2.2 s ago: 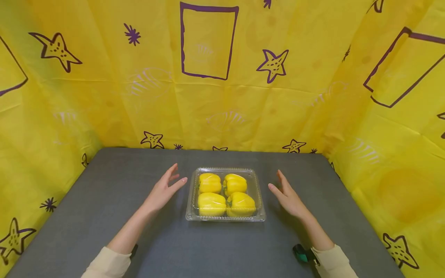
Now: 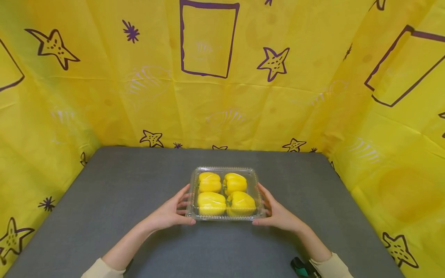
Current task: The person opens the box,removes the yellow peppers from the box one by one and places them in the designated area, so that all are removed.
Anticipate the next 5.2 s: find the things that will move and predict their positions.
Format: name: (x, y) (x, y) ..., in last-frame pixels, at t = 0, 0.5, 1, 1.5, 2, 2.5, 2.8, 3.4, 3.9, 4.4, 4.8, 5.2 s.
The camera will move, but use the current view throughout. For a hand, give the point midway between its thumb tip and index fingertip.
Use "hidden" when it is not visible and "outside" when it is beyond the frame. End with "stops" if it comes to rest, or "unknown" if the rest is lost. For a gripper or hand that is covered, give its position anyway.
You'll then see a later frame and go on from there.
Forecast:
yellow bell pepper: (211, 204) (211, 202) (211, 198) stops

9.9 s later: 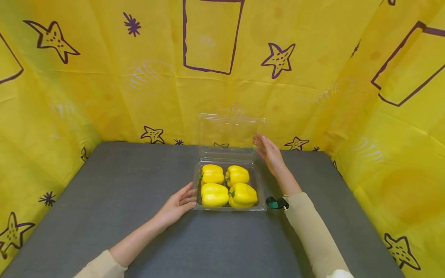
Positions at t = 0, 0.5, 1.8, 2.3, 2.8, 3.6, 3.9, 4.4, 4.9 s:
clear plastic clamshell box: (228, 181) (229, 184) (230, 195) stops
yellow bell pepper: (243, 195) (244, 202) (247, 215) stops
yellow bell pepper: (238, 175) (239, 181) (240, 192) stops
yellow bell pepper: (212, 175) (213, 179) (214, 190) stops
yellow bell pepper: (215, 195) (215, 200) (216, 215) stops
right hand: (257, 135) (257, 143) (253, 162) (254, 163) (262, 160) (247, 209) (246, 215) stops

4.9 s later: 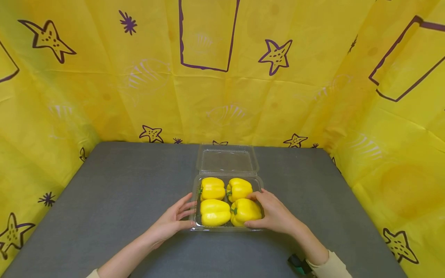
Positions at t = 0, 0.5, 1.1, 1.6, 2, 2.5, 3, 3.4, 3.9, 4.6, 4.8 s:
yellow bell pepper: (246, 212) (246, 212) (246, 212) (247, 211) (247, 211) (248, 211) (251, 202) (255, 195) (266, 185) (278, 180) (278, 180)
right hand: (244, 214) (243, 213) (243, 213) (244, 212) (244, 212) (245, 210) (251, 201) (256, 193) (269, 184) (281, 177) (281, 176)

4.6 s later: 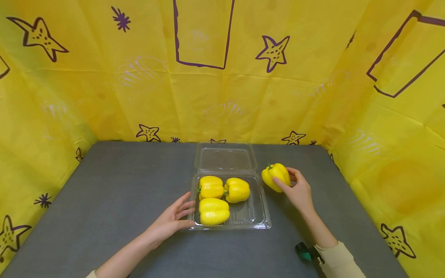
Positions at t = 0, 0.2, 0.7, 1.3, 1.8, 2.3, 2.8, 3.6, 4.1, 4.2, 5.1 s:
right hand: (279, 175) (279, 174) (277, 174) (275, 175) (275, 175) (275, 178) (274, 178) (265, 172) (249, 182) (245, 185) (237, 192)

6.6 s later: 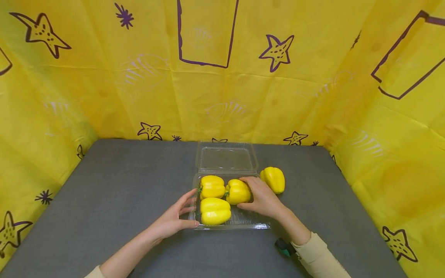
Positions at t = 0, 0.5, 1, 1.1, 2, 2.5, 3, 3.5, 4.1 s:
yellow bell pepper: (238, 192) (238, 193) (239, 194) (239, 194) (246, 186) (254, 183) (269, 177) (284, 175) (295, 175)
right hand: (237, 194) (236, 196) (235, 196) (235, 196) (241, 188) (252, 184) (268, 178) (284, 175) (297, 174)

